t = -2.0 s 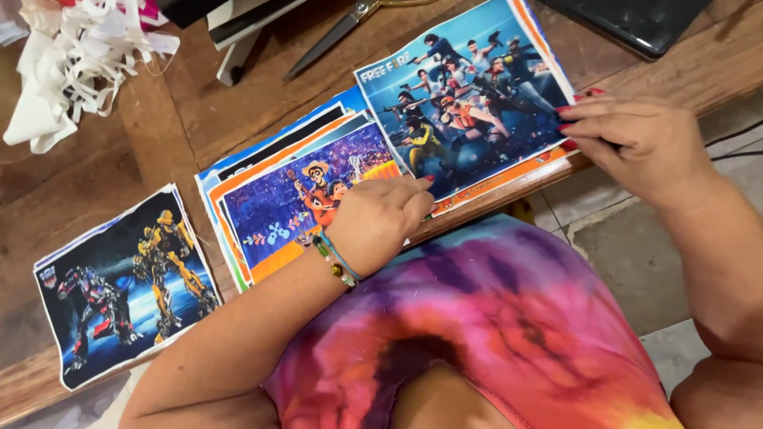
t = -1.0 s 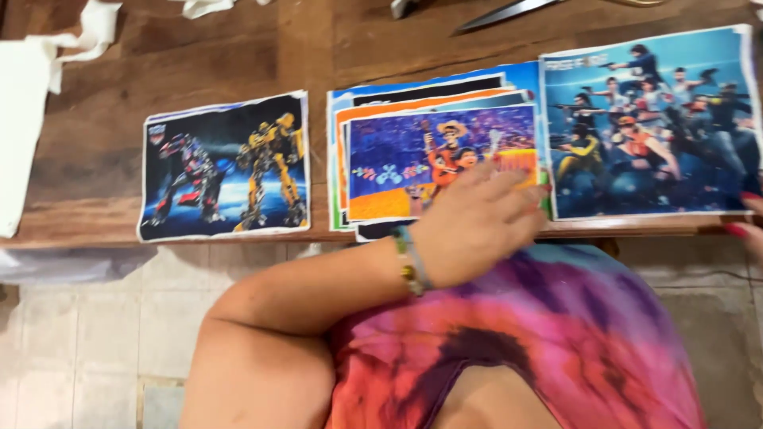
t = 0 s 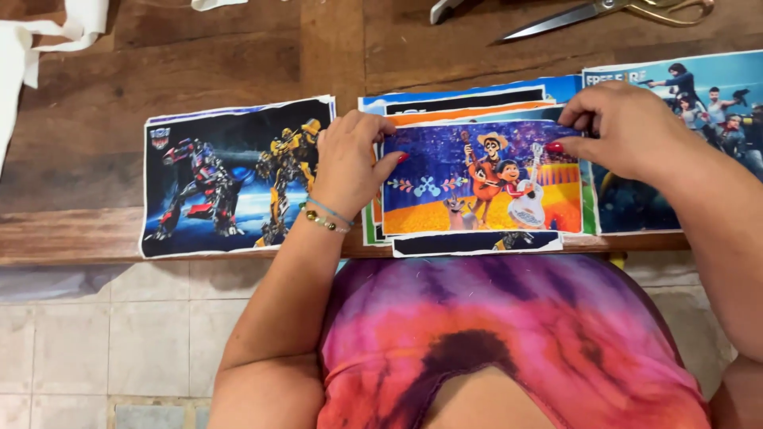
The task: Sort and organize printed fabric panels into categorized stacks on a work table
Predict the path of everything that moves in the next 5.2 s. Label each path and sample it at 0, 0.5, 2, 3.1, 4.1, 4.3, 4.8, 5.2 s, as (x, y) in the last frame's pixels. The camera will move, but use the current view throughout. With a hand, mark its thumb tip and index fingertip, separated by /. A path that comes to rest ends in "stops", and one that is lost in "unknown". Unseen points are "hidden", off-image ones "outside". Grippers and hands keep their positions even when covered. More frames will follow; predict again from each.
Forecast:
Coco fabric panel: (482, 178) (479, 191) (303, 46) (286, 51) (286, 51) (286, 51) hidden hidden
small Free Fire fabric panel: hidden (473, 162) (473, 162) (473, 162) (476, 175) (486, 189) (331, 63) (302, 55)
left hand: (401, 156)/(390, 136) (391, 159)/(391, 133) (238, 61)/(238, 22) (378, 160)/(371, 143) (407, 182)/(406, 178) (405, 214)/(419, 206) (238, 38)/(234, 38) (239, 39)/(224, 48)
right hand: (563, 149)/(565, 123) (572, 192)/(563, 176) (371, 37)/(358, 11) (582, 123)/(583, 106) (543, 144)/(538, 77) (521, 155)/(502, 117) (405, 32)/(414, 22) (353, 20)/outside

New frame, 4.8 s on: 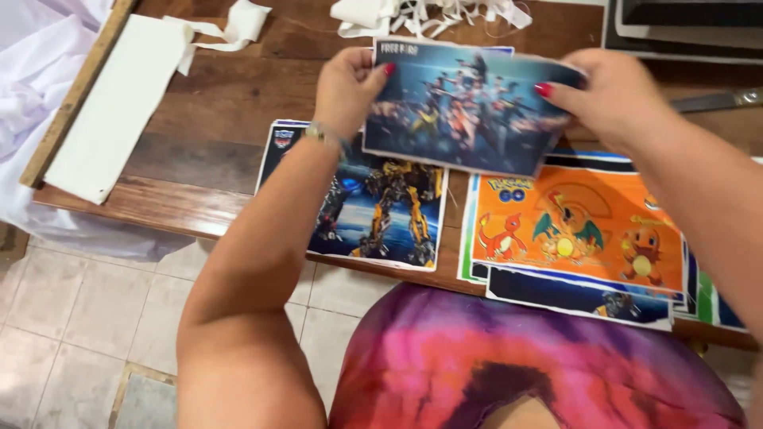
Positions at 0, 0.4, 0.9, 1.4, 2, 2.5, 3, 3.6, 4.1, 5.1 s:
small Free Fire fabric panel: (467, 107) (431, 93) (435, 84) (436, 85) (443, 81) (443, 81) (443, 81) (443, 81) (443, 81) hidden
orange Pokemon Go fabric panel: (576, 226) (576, 226) (576, 226) (576, 226) (576, 226) (594, 227) (597, 233) (585, 239) (442, 96) (436, 83)
left hand: (388, 70)/(385, 70) (370, 68)/(356, 74) (369, 61)/(355, 69) (369, 65)/(358, 71) (492, 174)/(482, 154) (504, 185)/(500, 187) (506, 199)/(504, 207) (481, 198)/(488, 196) (367, 61)/(356, 49) (370, 72)/(351, 48)
right hand: (543, 92)/(553, 86) (487, 73)/(515, 51) (497, 56)/(520, 39) (503, 55)/(518, 43) (663, 177)/(666, 163) (642, 206)/(645, 160) (658, 206)/(660, 171) (646, 207)/(641, 190) (497, 73)/(516, 55) (501, 57)/(516, 39)

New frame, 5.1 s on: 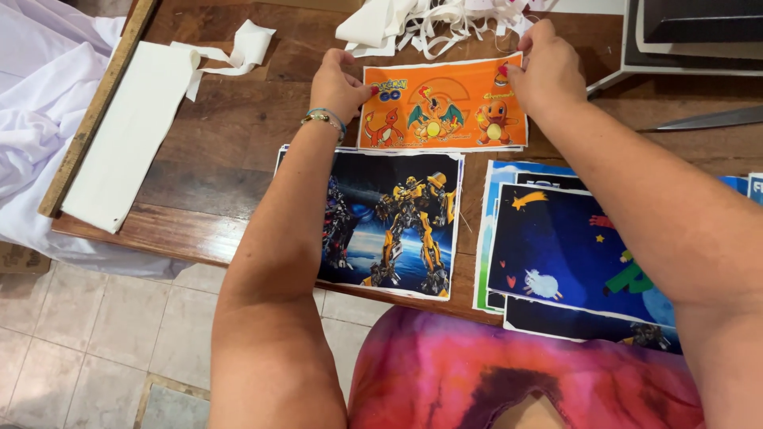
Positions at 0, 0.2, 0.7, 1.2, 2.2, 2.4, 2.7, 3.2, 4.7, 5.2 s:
orange Pokemon Go fabric panel: (441, 105) (444, 105) (466, 114) (466, 114) (466, 114) (466, 114) hidden hidden hidden hidden
Little Prince fabric panel: (584, 250) (584, 250) (584, 250) (645, 272) (591, 259) (494, 165) (440, 116) (439, 108) (450, 119) (450, 119)
square Transformers fabric panel: (590, 325) (590, 325) (590, 325) (590, 325) (590, 325) (590, 325) (590, 325) (590, 325) (590, 325) (601, 265)
left hand: (375, 88)/(354, 65) (373, 88)/(353, 62) (397, 100)/(380, 74) (521, 213)/(508, 190) (477, 193)/(482, 184) (401, 109)/(398, 106) (370, 80)/(362, 85) (370, 78)/(357, 82) (534, 200)/(516, 179) (532, 205)/(542, 191)
right hand: (509, 68)/(525, 50) (511, 68)/(525, 51) (530, 115)/(536, 82) (698, 237)/(700, 199) (668, 212)/(673, 207) (567, 130)/(574, 119) (503, 84)/(517, 67) (504, 79)/(521, 60) (653, 245)/(652, 192) (658, 234)/(660, 177)

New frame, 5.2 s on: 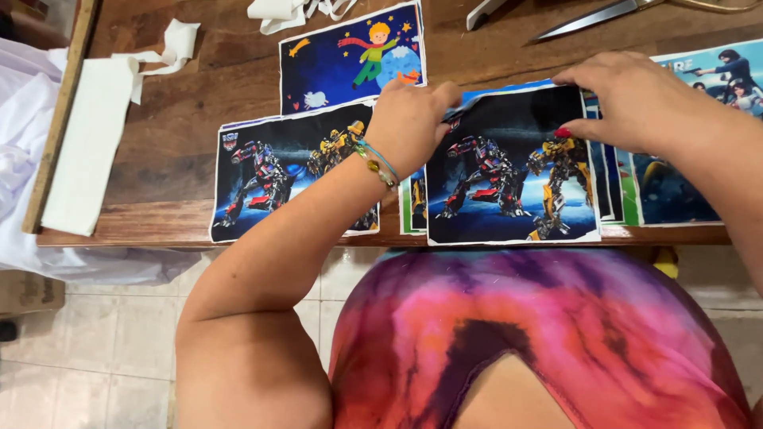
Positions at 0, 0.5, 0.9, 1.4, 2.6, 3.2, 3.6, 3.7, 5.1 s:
square Transformers fabric panel: (510, 167) (513, 168) (513, 168) (513, 168) (513, 168) (513, 168) (509, 175) (500, 197) outside
left hand: (446, 128)/(448, 110) (452, 137)/(451, 104) (539, 271)/(535, 278) (472, 198)/(469, 167) (475, 196)/(474, 163) (476, 196)/(473, 163) (474, 198)/(463, 144) (458, 196)/(461, 145) (636, 90)/(629, 102)
right hand: (564, 131)/(558, 77) (575, 216)/(554, 201) (589, 109)/(584, 79) (570, 118)/(571, 90) (556, 97)/(570, 89) (569, 98)/(575, 94) (557, 140)/(541, 128) (538, 228)/(516, 222) outside

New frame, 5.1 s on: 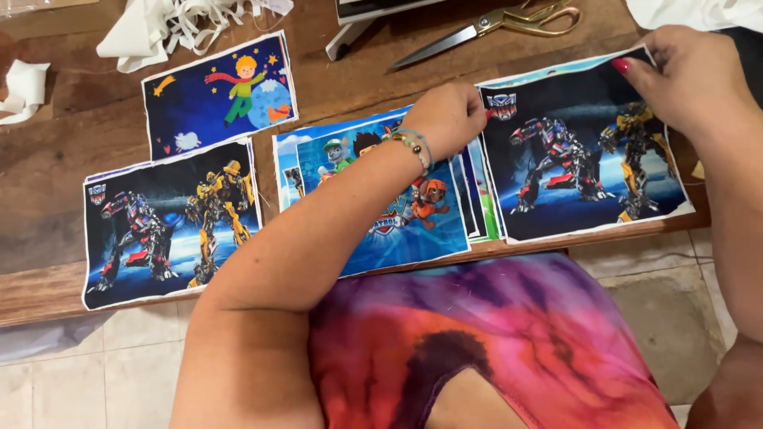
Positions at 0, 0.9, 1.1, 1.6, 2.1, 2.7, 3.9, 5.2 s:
square Transformers fabric panel: (581, 145) (547, 158) (547, 158) (547, 158) (547, 158) (547, 158) hidden hidden
blue Paw Patrol fabric panel: (387, 200) (387, 200) (387, 200) (380, 205) (491, 307) (582, 154) (350, 193) (350, 193)
narrow Transformers fabric panel: hidden hidden hidden hidden (390, 206) (390, 206) (386, 209) (467, 207)
left hand: (480, 114)/(474, 127) (312, 159)/(293, 143) (309, 157)/(291, 146) (326, 197)/(320, 207) (372, 366)/(386, 359) (485, 112)/(474, 114) (326, 200)/(302, 186) (335, 237)/(336, 232)
right hand: (626, 67)/(640, 59) (516, 150)/(516, 100) (459, 196)/(444, 141) (440, 198)/(441, 129) (603, 277)/(594, 261) (649, 73)/(658, 65) (373, 199)/(352, 166) (561, 183)/(581, 151)

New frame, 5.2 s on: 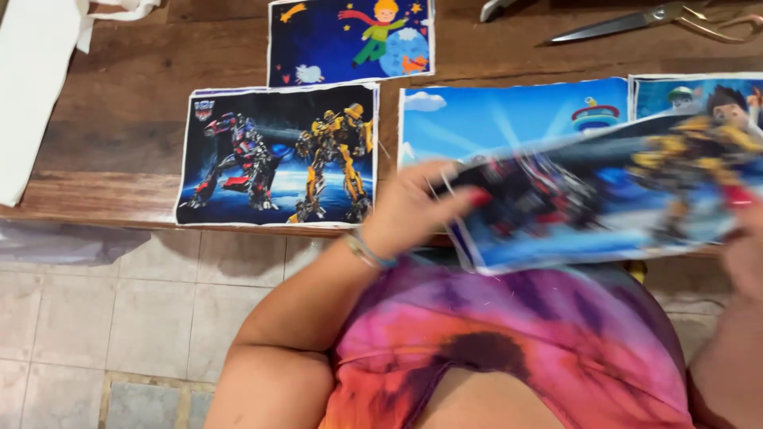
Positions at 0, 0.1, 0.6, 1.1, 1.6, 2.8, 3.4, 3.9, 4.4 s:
narrow Transformers fabric panel: (602, 197) (544, 171) (502, 168) (502, 170) (509, 181) (346, 30) (338, 19) (348, 29) (348, 29)
Frozen fabric panel: hidden hidden (457, 139) (457, 139) (457, 139) (457, 139) (457, 139) (496, 169) (514, 162)
left hand: (478, 197)/(478, 192) (444, 159)/(439, 148) (423, 145)/(412, 115) (421, 144)/(409, 117) (407, 145)/(406, 141) (294, 21)/(267, 29) (293, 20)/outside (426, 150)/(410, 128) (472, 171)/(464, 96)
right hand: (700, 193)/(733, 164) (656, 197)/(678, 163) (597, 148)/(605, 116) (596, 146)/(598, 135) (618, 134)/(629, 126) outside (432, 9)/outside (554, 145)/(561, 111) (485, 121)/(481, 115)

